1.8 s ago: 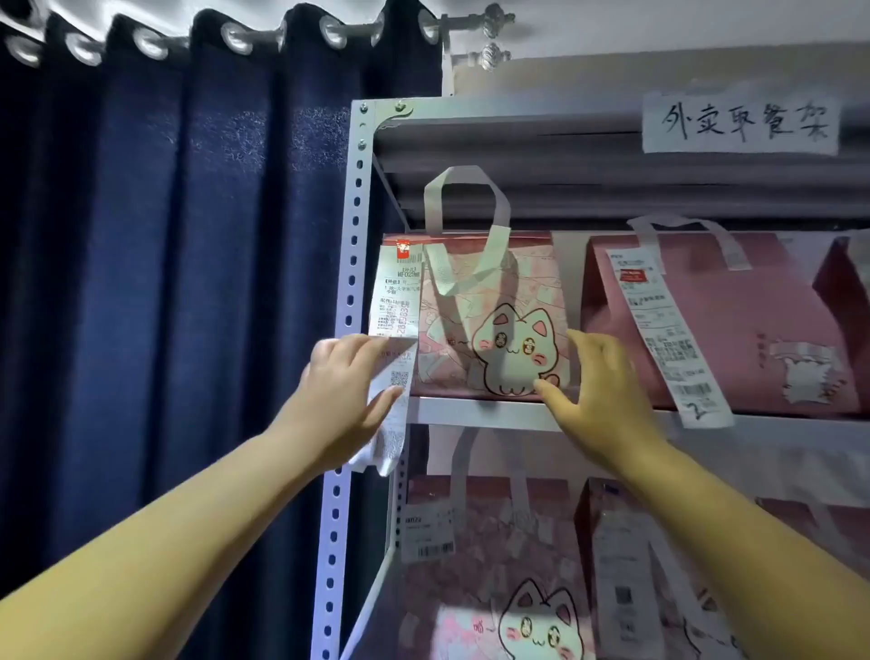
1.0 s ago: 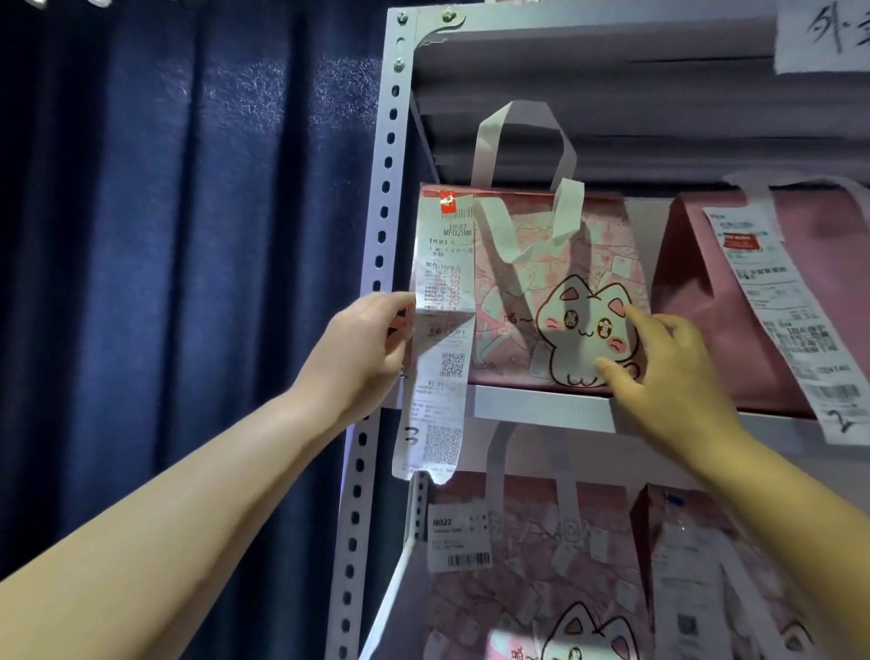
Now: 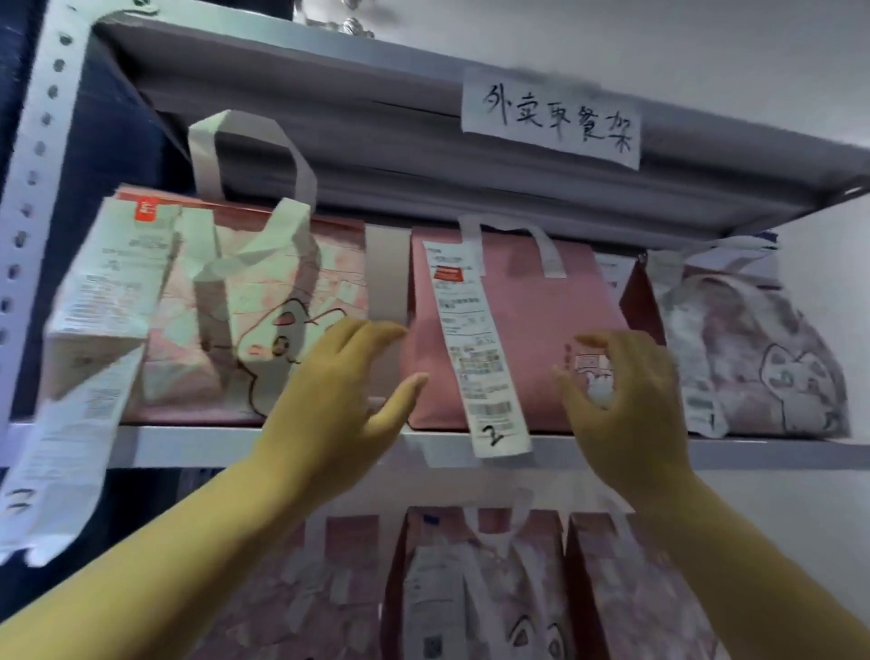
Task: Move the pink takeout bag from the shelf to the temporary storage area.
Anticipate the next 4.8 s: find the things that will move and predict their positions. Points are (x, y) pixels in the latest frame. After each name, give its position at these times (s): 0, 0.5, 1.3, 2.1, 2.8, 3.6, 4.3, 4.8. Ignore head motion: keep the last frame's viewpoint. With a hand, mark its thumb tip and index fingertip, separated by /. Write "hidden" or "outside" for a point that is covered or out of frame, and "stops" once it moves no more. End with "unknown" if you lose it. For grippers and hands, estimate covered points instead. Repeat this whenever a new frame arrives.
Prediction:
pink patterned cat bag marked 1: (741, 354) (741, 354) (741, 354) (780, 360) (796, 362) (843, 408) hidden hidden
left hand: (429, 372)/(406, 328) (465, 381)/(426, 313) (548, 390)/(539, 341) (717, 392)/(689, 346) (712, 410)/(694, 366) (631, 636)/(588, 588) outside outside
right hand: (562, 372)/(578, 343) (578, 374)/(615, 326) (674, 380)/(679, 354) (818, 400)/(851, 361) (820, 396)/(849, 360) (679, 565)/(671, 543) outside/(387, 649) outside

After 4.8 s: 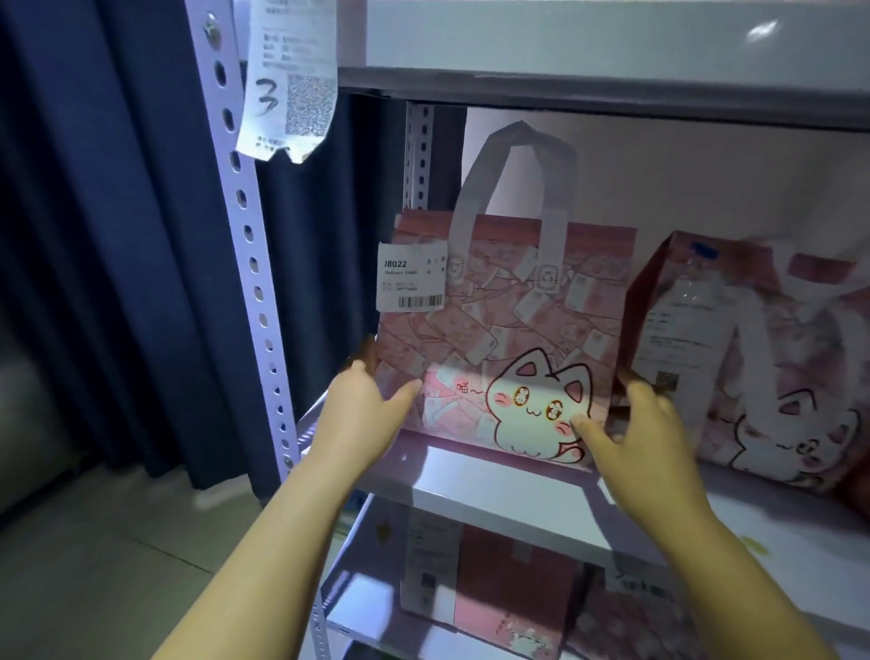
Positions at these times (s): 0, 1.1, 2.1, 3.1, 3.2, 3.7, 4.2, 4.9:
left hand: (418, 376)/(377, 341) (579, 402)/(567, 371) (659, 305)/(649, 279) outside outside outside outside outside
right hand: (574, 414)/(601, 381) (753, 461)/(761, 450) outside outside outside outside outside outside

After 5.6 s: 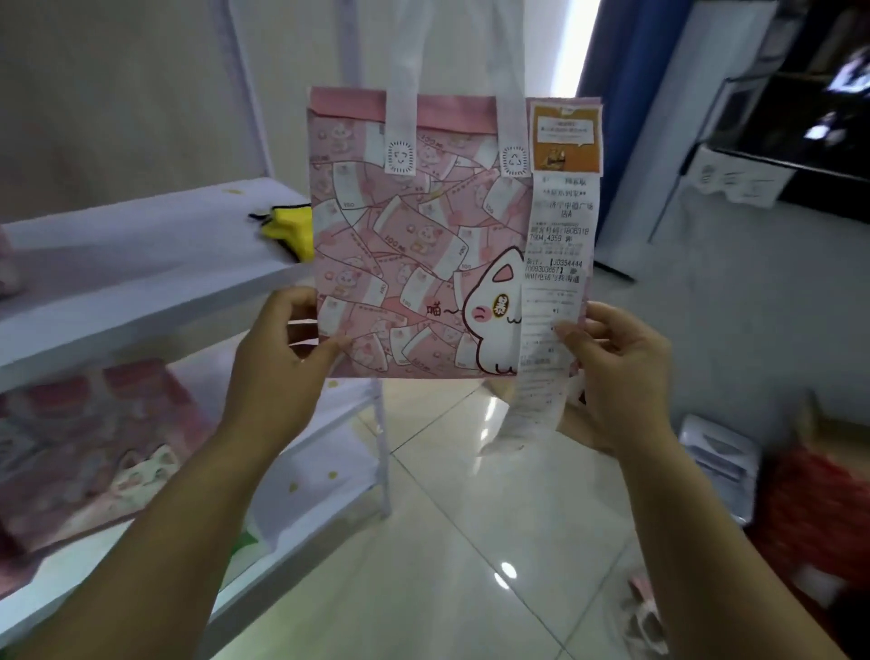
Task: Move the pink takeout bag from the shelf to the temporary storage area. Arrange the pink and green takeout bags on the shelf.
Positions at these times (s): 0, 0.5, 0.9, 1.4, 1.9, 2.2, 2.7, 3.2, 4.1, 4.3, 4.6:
pink cat bag with long orange-topped receipt: (446, 238) (733, 178) (767, 119) (790, 76) (804, 88) (798, 87) (797, 82) (808, 78) hidden hidden hidden
left hand: (349, 332)/(333, 302) (632, 236)/(621, 214) (678, 168)/(673, 151) (716, 117)/(711, 101) (736, 123)/(735, 110) (730, 122)/(729, 110) (736, 121)/(725, 107) (735, 124)/(730, 113) (580, 205)/(572, 199) (542, 247)/(529, 244) (458, 320)/(445, 317)
right hand: (564, 320)/(563, 303) (813, 253)/(816, 237) (828, 182)/(842, 163) (836, 126)/(842, 115) (842, 130)/(846, 122) (829, 130)/(834, 123) (833, 122)/(840, 118) (835, 116)/(838, 111) (626, 187)/(615, 181) (582, 220)/(570, 215) (506, 266)/(490, 261)

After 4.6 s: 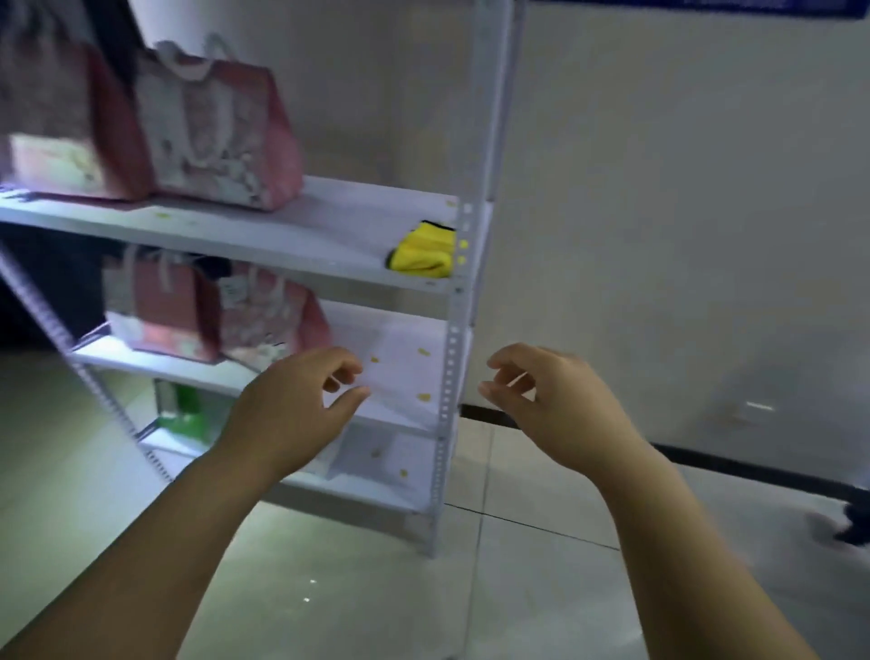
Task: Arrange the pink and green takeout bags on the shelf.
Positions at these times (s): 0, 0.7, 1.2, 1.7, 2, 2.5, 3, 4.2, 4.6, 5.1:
pink patterned cat bag marked 34: (269, 316) (269, 316) (269, 316) (269, 316) (269, 316) (269, 316) (269, 316) (304, 336) (318, 342) (328, 344)
left hand: (367, 390)/(360, 378) (119, 311)/(114, 305) (33, 327)/(28, 327) (42, 352)/(48, 349) (71, 341)/(76, 332) (105, 335)/(119, 320) (103, 327)/(115, 313) (213, 334)/(215, 327) (226, 337)/(229, 337) (220, 345)/(224, 337)
right hand: (480, 381)/(483, 365) (209, 291)/(217, 287) (138, 314)/(150, 311) (135, 336)/(147, 337) (163, 340)/(183, 336) (175, 350)/(189, 339) (177, 347)/(187, 334) (277, 360)/(312, 352) (275, 370)/(291, 353) (278, 364)/(296, 345)

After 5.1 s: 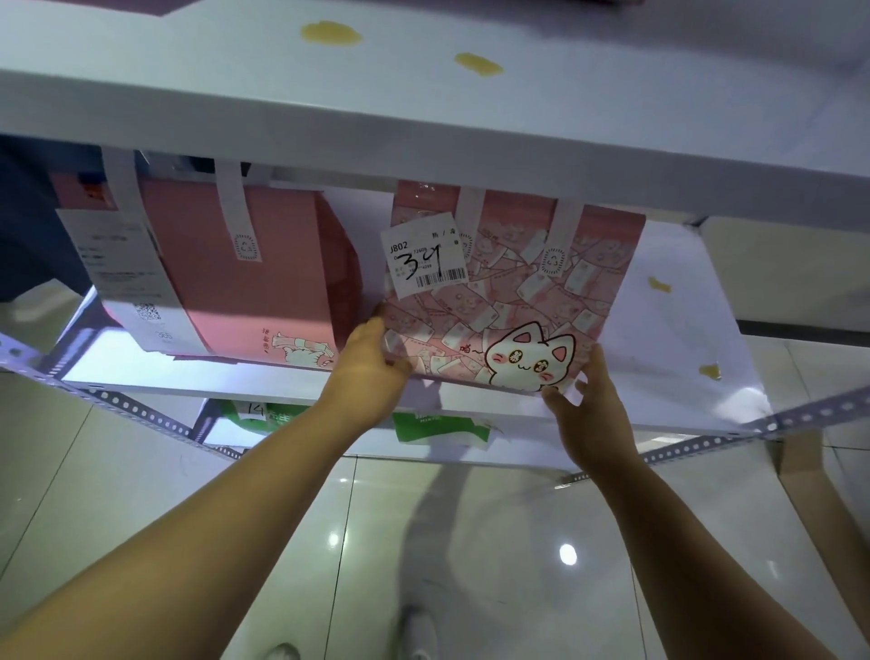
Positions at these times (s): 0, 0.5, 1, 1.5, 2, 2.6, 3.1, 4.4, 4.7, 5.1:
green pizza bag marked 14: (265, 415) (265, 415) (265, 415) (265, 415) (291, 378) (309, 365) (287, 354) stops
left hand: (412, 359)/(403, 336) (373, 415)/(367, 396) (246, 509)/(245, 502) (236, 477)/(236, 470) (234, 426)/(214, 412) (242, 428)/(229, 411) (321, 452)/(320, 452) (401, 457)/(401, 436) (386, 474)/(391, 461) (392, 500)/(399, 471)
right hand: (544, 384)/(565, 341) (517, 418)/(526, 400) (368, 510)/(368, 522) (324, 471)/(324, 466) (314, 438)/(326, 422) (322, 430)/(320, 431) (384, 454)/(380, 455) (473, 463)/(479, 452) (460, 484)/(462, 473) (468, 506)/(472, 494)

